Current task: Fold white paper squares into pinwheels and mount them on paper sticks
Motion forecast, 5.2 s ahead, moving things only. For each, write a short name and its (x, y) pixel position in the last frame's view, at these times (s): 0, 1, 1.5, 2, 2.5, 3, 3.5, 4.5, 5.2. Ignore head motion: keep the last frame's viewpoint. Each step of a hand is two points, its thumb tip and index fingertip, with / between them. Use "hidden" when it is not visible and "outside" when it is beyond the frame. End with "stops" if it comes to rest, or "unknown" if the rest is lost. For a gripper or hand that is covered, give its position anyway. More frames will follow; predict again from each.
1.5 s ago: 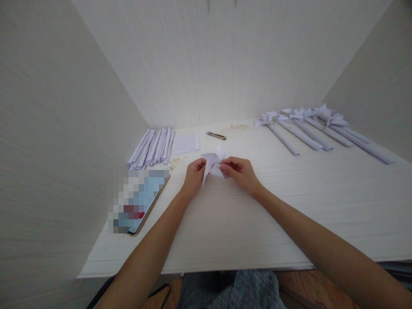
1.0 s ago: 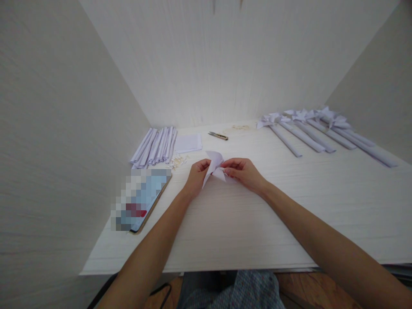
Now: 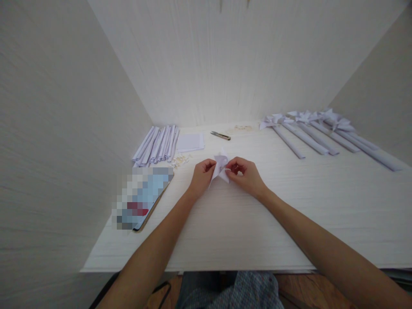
white paper pinwheel head: (220, 167) (222, 167) (222, 171) (223, 168) (222, 171) (223, 170) (224, 165) (222, 163) (205, 159)
left hand: (219, 166)/(219, 168) (220, 169)/(221, 172) (220, 171)/(226, 174) (219, 170)/(224, 172) (220, 171)/(227, 173) (220, 171)/(225, 176) (219, 170)/(222, 174) (218, 169)/(225, 173) (208, 160)/(211, 165)
right hand: (227, 172)/(227, 171) (228, 166)/(228, 167) (227, 168)/(227, 171) (229, 165)/(229, 167) (227, 168)/(227, 170) (228, 166)/(227, 167) (222, 172)/(225, 163) (226, 171)/(230, 162) (230, 162)/(231, 163)

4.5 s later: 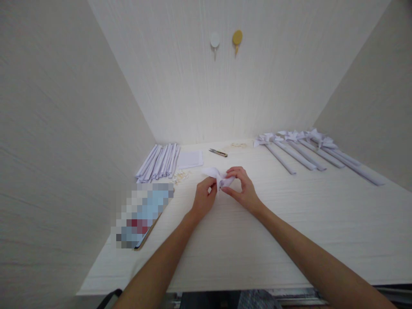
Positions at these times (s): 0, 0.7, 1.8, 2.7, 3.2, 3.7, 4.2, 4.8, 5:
white paper pinwheel head: (220, 179) (204, 175) (208, 178) (223, 186) (224, 185) (225, 186) (225, 186) (227, 182) (229, 181)
left hand: (216, 185)/(222, 189) (207, 177)/(209, 181) (214, 179)/(212, 178) (225, 188)/(224, 188) (225, 187)/(226, 187) (223, 184)/(221, 186) (223, 184)/(220, 185) (212, 176)/(209, 182) (206, 170)/(204, 177)
right hand: (223, 187)/(227, 179) (226, 179)/(227, 179) (231, 174)/(228, 175) (240, 167)/(229, 173) (226, 187)/(223, 182) (226, 189)/(224, 183) (225, 189)/(225, 183) (227, 185)/(226, 182) (229, 183)/(228, 181)

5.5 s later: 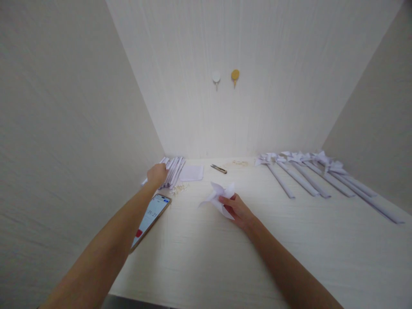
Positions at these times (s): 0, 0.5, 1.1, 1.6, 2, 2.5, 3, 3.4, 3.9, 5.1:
white paper pinwheel head: (220, 198) (220, 198) (228, 191) (230, 192) (233, 190) (224, 191) (226, 195) (226, 194) (224, 194) (221, 195)
rolled white paper stick: hidden hidden (208, 200) (204, 228) (198, 235) (193, 230) (192, 226) (193, 226) (194, 227) (196, 230)
left hand: (168, 171)/(168, 173) (159, 177)/(159, 177) (211, 197)/(212, 190) (207, 189)/(209, 202) (213, 194)/(220, 197) (215, 196)/(220, 199) (211, 195)/(219, 187) (211, 196)/(220, 187) (213, 198)/(222, 189) (216, 199)/(223, 198)
right hand: (218, 199)/(217, 196) (216, 199)/(216, 195) (228, 193)/(229, 189) (229, 191)/(231, 191) (230, 188)/(231, 189) (224, 191)/(226, 191) (221, 197)/(227, 193) (222, 196)/(228, 192) (221, 196)/(224, 193) (222, 194)/(219, 192)

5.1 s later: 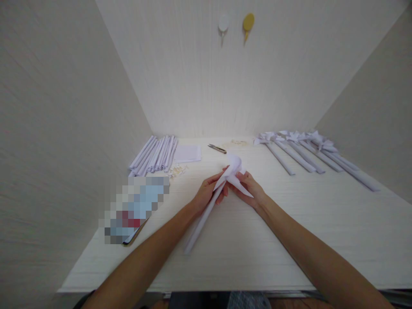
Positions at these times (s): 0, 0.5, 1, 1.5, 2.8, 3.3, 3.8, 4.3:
white paper pinwheel head: (232, 175) (232, 174) (226, 167) (224, 164) (212, 143) (292, 126) (314, 134) (310, 140)
rolled white paper stick: (207, 214) (215, 219) (217, 213) (218, 212) (232, 180) (315, 157) (335, 160) (331, 164)
left hand: (227, 180)/(233, 178) (231, 184)/(230, 185) (226, 178)/(225, 176) (224, 176)/(224, 173) (211, 167)/(210, 167) (216, 172)/(215, 172) stops
right hand: (235, 174)/(228, 172) (238, 171)/(227, 170) (241, 167)/(230, 168) (235, 168)/(226, 169) (228, 177)/(231, 173) (306, 155)/(313, 153) (334, 161)/(335, 160) (329, 166)/(328, 164)

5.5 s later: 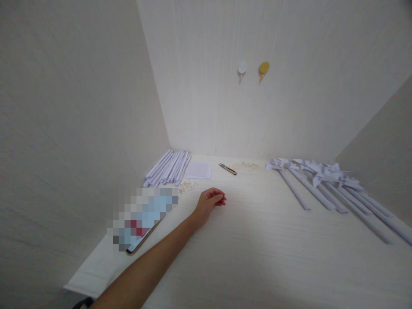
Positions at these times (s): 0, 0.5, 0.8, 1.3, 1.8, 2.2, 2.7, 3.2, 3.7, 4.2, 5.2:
white paper square: (199, 170) (199, 170) (199, 170) (199, 170) (199, 170) (200, 169) (200, 171) (200, 170) (215, 159) (218, 197) (218, 198)
left hand: (223, 196)/(223, 196) (223, 197)/(222, 197) (221, 197)/(221, 196) (212, 190)/(210, 186) (201, 167)/(202, 170) (204, 175)/(204, 175) (203, 176)/(201, 176) (200, 171)/(201, 174) (203, 154)/(204, 160) (210, 187)/(206, 192) (214, 191)/(211, 194)

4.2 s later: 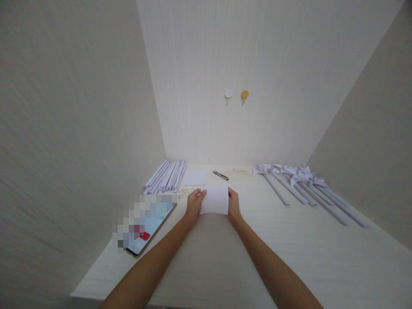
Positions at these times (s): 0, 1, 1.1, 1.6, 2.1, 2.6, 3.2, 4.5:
white paper square: (214, 200) (214, 201) (215, 202) (223, 212) (222, 213) (224, 212) (224, 214) (221, 206)
left hand: (208, 191)/(204, 195) (211, 194)/(208, 197) (209, 193)/(205, 201) (224, 208)/(221, 215) (223, 206)/(223, 213) (225, 210)/(220, 214) (222, 201)/(214, 191) (227, 203)/(223, 204)
right hand: (221, 191)/(222, 197) (223, 216)/(216, 211) (220, 219)/(215, 215) (226, 210)/(226, 211) (225, 209)/(225, 213) (232, 204)/(232, 211) (229, 206)/(231, 211) (228, 205)/(229, 209)

